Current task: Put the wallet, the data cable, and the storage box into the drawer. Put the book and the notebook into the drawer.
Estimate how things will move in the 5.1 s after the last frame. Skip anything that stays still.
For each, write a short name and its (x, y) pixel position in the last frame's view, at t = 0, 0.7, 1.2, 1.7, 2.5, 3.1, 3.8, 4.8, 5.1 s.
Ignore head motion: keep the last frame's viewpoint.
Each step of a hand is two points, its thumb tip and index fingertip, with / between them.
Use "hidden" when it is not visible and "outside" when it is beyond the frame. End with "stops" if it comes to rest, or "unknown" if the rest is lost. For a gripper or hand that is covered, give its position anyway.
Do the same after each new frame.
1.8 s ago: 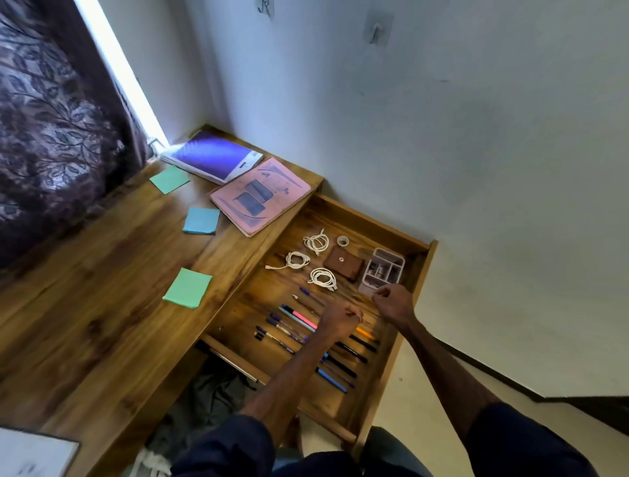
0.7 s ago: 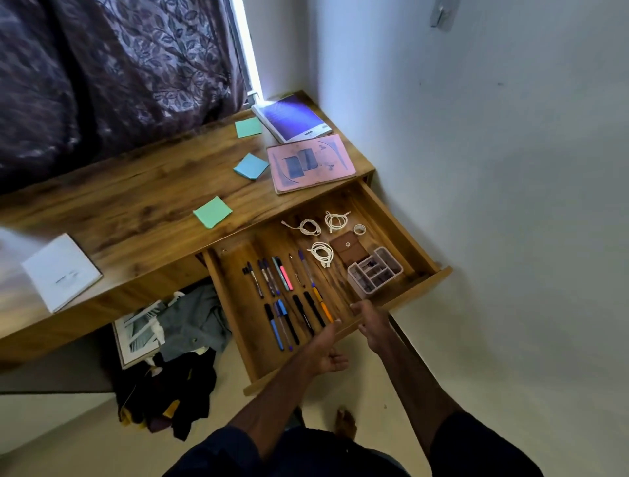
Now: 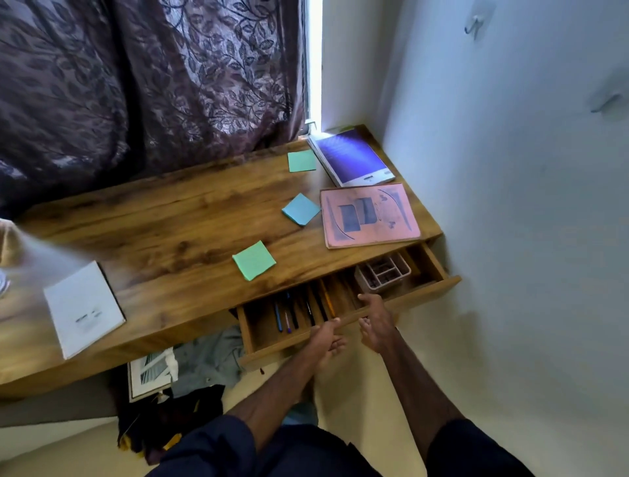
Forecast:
wooden desk drawer: (344, 300) (338, 288) (333, 279) stops
wooden desk drawer: (123, 354) (123, 354) (123, 354) (123, 354) (123, 354) (123, 354) (75, 368) (88, 376) (101, 376)
left hand: (339, 320)/(335, 327) (322, 296)/(318, 284) (296, 314)/(291, 292) (199, 395)/(205, 386) (69, 381)/(78, 373) (64, 360)/(75, 368) (53, 382)/(80, 364) (93, 408)/(97, 399) (95, 391)/(102, 378)
right hand: (358, 297)/(363, 307) (342, 268)/(337, 264) (325, 289)/(318, 289) (249, 369)/(248, 366) (125, 352)/(124, 350) (136, 346)/(142, 351) (171, 328)/(158, 337) (115, 383)/(114, 388) (114, 374)/(133, 365)

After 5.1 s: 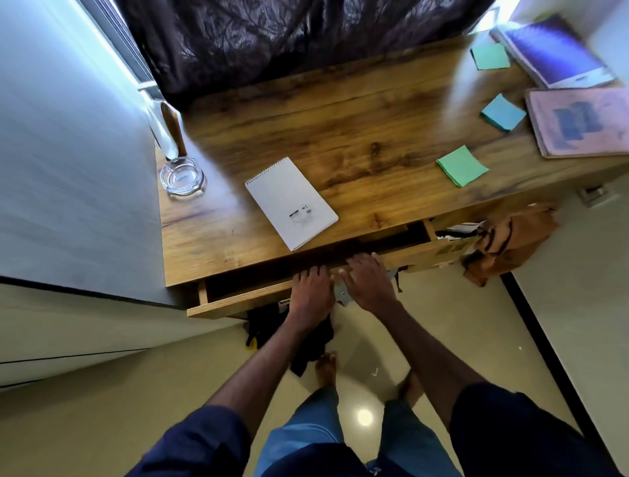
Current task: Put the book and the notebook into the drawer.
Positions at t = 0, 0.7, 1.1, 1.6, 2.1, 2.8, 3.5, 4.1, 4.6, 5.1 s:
wooden desk drawer: (319, 270) (333, 317) (349, 355) (345, 363) (347, 350) stops
pink book: (582, 122) (582, 122) (582, 122) (582, 122) (582, 122) (582, 122) (582, 122) (583, 137) (558, 54) (533, 72)
left hand: (331, 282)/(326, 272) (361, 378)/(357, 372) (384, 452)/(378, 439) (390, 449)/(380, 435) (493, 375)/(484, 379) outside (597, 103)/(574, 85) (578, 99)/(551, 105) (551, 28)/(523, 49) (516, 68)/(514, 70)
right hand: (344, 268)/(348, 263) (382, 363)/(384, 357) (409, 447)/(416, 441) (420, 458)/(432, 474) (544, 366)/(535, 368) outside (616, 130)/(611, 127) (606, 117)/(605, 117) (617, 69)/(618, 64) (579, 79)/(595, 70)

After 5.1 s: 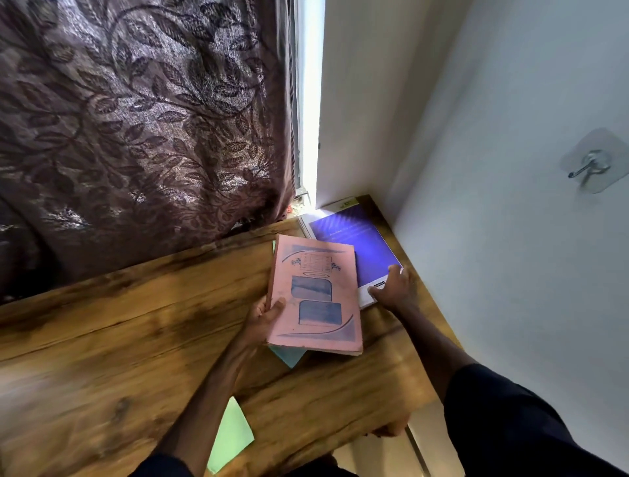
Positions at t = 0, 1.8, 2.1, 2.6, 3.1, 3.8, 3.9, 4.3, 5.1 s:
pink book: (314, 294) outside outside outside outside outside outside outside outside
purple "undefeated" notebook: (356, 248) (350, 233) stops
left hand: (285, 301)/(288, 298) outside outside outside outside outside outside outside outside
right hand: (371, 291)/(390, 276) outside outside outside outside outside outside outside outside

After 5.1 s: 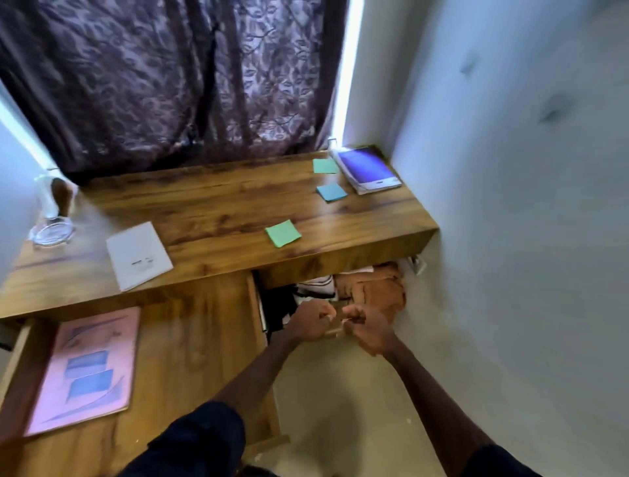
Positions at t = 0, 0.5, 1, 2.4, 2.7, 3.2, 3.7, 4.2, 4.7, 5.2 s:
purple "undefeated" notebook: (365, 168) (365, 168) (365, 168) (365, 161) (386, 170) (387, 213) (315, 277) (208, 352) (182, 359) (182, 341)
left hand: (327, 319)/(332, 324) (389, 256)/(392, 257) (372, 192)/(372, 186) (384, 145)/(382, 151) (396, 149)/(393, 150) (398, 194)/(392, 191) (314, 269)/(302, 268) (185, 388)/(178, 379) (148, 391)/(145, 389) (140, 396)/(143, 383)
right hand: (346, 327)/(345, 321) (395, 263)/(392, 255) (391, 203)/(390, 199) (392, 155)/(394, 149) (411, 156)/(417, 158) (431, 205)/(428, 203) (346, 277)/(347, 264) (212, 359)/(223, 344) (191, 391)/(198, 391) (177, 378)/(183, 367)

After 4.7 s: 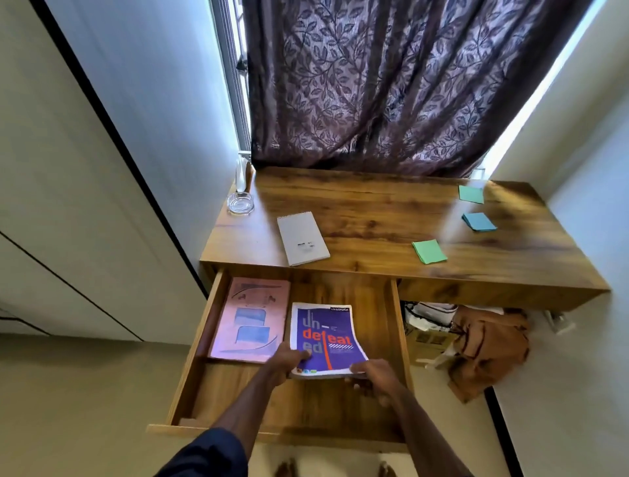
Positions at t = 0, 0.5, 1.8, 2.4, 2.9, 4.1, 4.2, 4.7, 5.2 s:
purple "undefeated" notebook: (325, 339) (323, 322) (317, 327) stops
left hand: (313, 357)/(306, 354) (300, 358)/(298, 349) (295, 366)/(290, 356) (324, 366)/(323, 363) (376, 375)/(379, 375) (346, 335)/(354, 334) (338, 319)/(344, 317) (315, 273)/(313, 253) (297, 285)/(297, 274)
right hand: (349, 371)/(351, 372) (332, 355)/(336, 347) (330, 366)/(334, 361) (378, 356)/(371, 362) (422, 364)/(421, 360) (381, 318)/(380, 315) (370, 307)/(369, 304) (346, 287)/(345, 286) (345, 285)/(342, 285)

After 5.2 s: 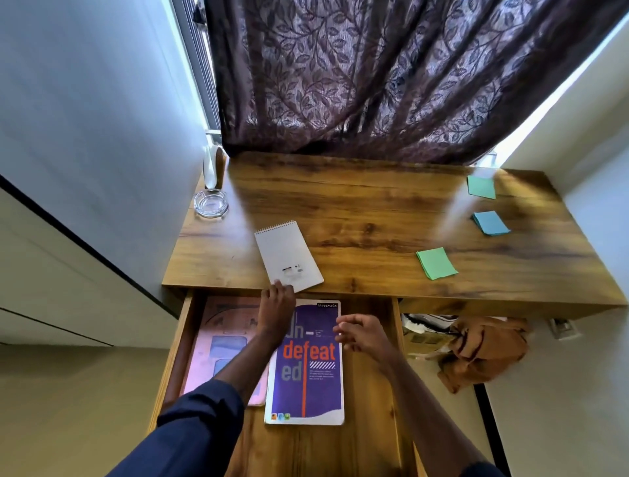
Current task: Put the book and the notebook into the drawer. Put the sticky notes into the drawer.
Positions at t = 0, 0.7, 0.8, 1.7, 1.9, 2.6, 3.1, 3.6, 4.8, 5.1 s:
black and white spiral notepad: (288, 258) (313, 253) (333, 250) (357, 325) (349, 339) (371, 345) (373, 346) (371, 338) (401, 360) (401, 360)
left hand: (283, 312)/(283, 297) (307, 280)/(309, 270) (318, 271)/(321, 271) (345, 292)/(349, 297) (336, 307)/(345, 317) (359, 361)/(356, 363) (349, 373)/(341, 358) (331, 384)/(340, 356) (470, 357)/(473, 354) (505, 349)/(510, 350)
right hand: (341, 324)/(338, 322) (353, 320)/(350, 323) (354, 303)/(352, 315) (386, 293)/(378, 289) (376, 310)/(366, 314) (386, 364)/(386, 365) (375, 371)/(377, 375) (363, 355)/(368, 361) (545, 374)/(530, 370) (603, 361)/(583, 357)

